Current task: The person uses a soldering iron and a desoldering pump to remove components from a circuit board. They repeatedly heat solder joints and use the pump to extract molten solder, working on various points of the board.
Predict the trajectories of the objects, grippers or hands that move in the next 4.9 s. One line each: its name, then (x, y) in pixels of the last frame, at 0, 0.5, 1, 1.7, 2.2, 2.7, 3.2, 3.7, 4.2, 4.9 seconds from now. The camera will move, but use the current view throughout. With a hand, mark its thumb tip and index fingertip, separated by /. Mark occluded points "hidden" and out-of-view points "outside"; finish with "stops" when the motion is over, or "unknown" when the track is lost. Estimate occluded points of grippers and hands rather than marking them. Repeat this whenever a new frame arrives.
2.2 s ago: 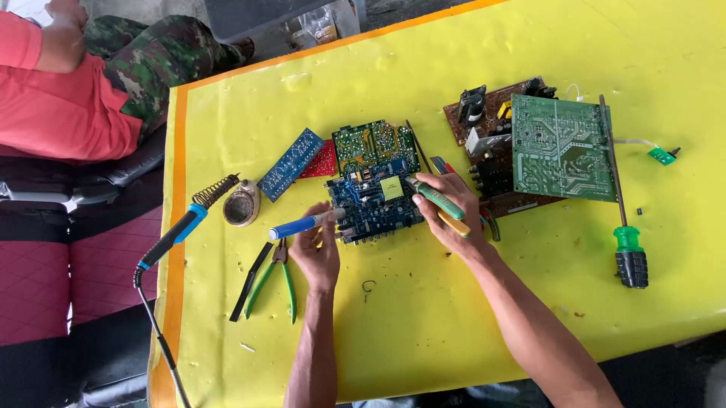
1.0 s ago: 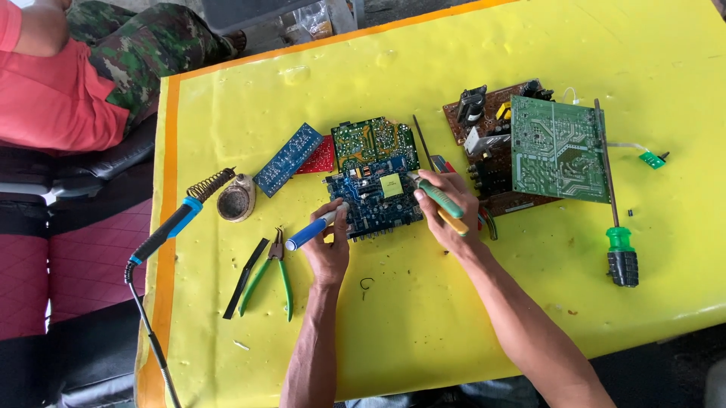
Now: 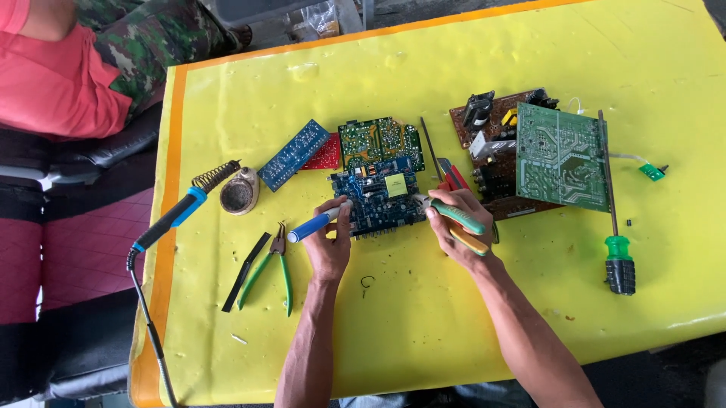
green and orange handled cutting pliers: (453, 218) (453, 220) (450, 219) (452, 221) (452, 220) (450, 221) (451, 221) (437, 220) (431, 217) (431, 227)
right hand: (429, 206)/(431, 192) (429, 212)/(429, 199) (429, 207)/(430, 194) (427, 210)/(428, 197) (428, 210)/(430, 197) (426, 209)/(428, 196) (428, 209)/(429, 195) (414, 212)/(414, 198) (405, 211)/(405, 197) (405, 219)/(404, 205)

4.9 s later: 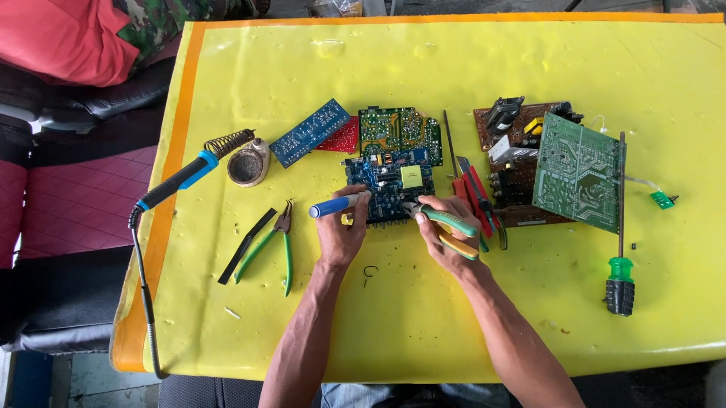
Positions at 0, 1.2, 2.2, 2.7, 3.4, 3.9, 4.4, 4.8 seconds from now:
green and orange handled cutting pliers: (445, 224) (434, 230) (465, 218) (462, 221) (468, 222) (465, 222) (465, 218) (447, 219)
right hand: (419, 213)/(420, 199) (413, 219)/(414, 206) (443, 204)/(447, 189) (442, 205)/(446, 192) (444, 205)/(447, 193) (442, 206)/(444, 194) (441, 200)/(445, 186) (427, 206)/(432, 191)

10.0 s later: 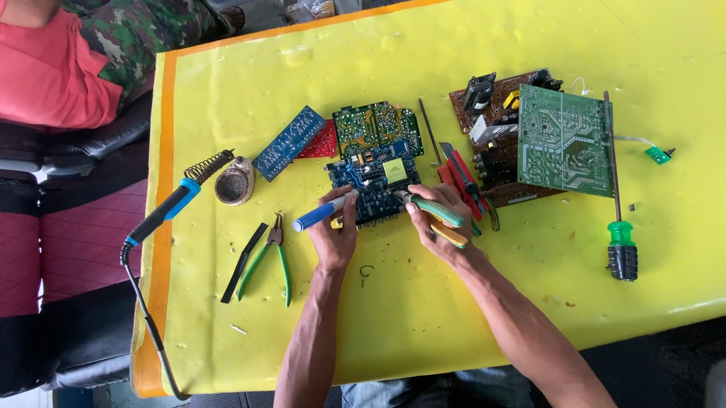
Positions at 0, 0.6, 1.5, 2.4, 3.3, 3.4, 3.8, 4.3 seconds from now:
blue and white pen-shaped tool: (322, 211) (322, 211) (329, 215) (350, 218) (351, 219) (351, 219) (345, 216) (341, 219)
left hand: (354, 197)/(349, 189) (354, 198)/(349, 190) (359, 200)/(354, 190) (375, 203)/(370, 191) stops

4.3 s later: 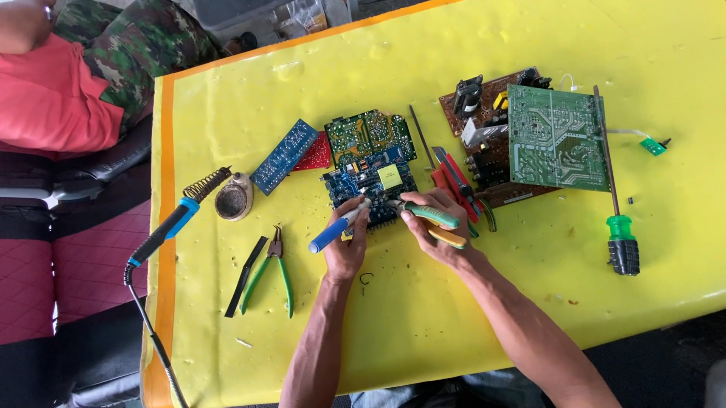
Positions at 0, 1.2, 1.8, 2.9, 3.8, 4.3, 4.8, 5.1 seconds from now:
blue and white pen-shaped tool: (337, 228) (339, 227) (346, 227) stops
green and orange handled cutting pliers: (430, 220) (431, 219) (428, 220) (425, 227) stops

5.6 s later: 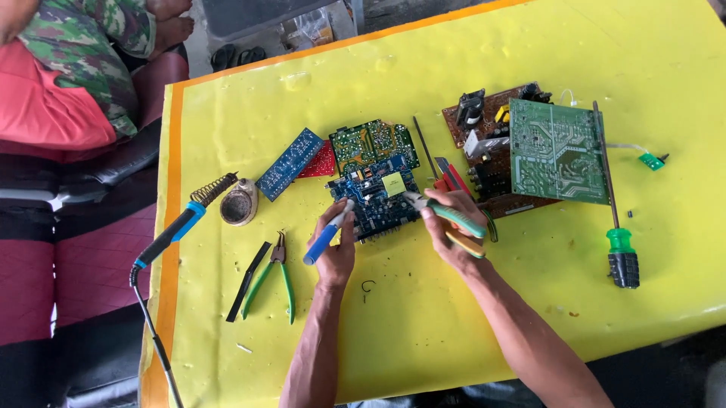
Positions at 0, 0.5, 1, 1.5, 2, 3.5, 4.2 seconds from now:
blue and white pen-shaped tool: (328, 233) (326, 226) (322, 225) (321, 217) (318, 220) stops
green and orange handled cutting pliers: (449, 219) (446, 201) (441, 185) (447, 188) stops
right hand: (424, 211)/(427, 192) (417, 192)/(421, 174) (418, 176)/(420, 163) (422, 182)/(423, 168) (422, 181)/(421, 166) (427, 177)/(427, 161) (424, 178)/(426, 161)

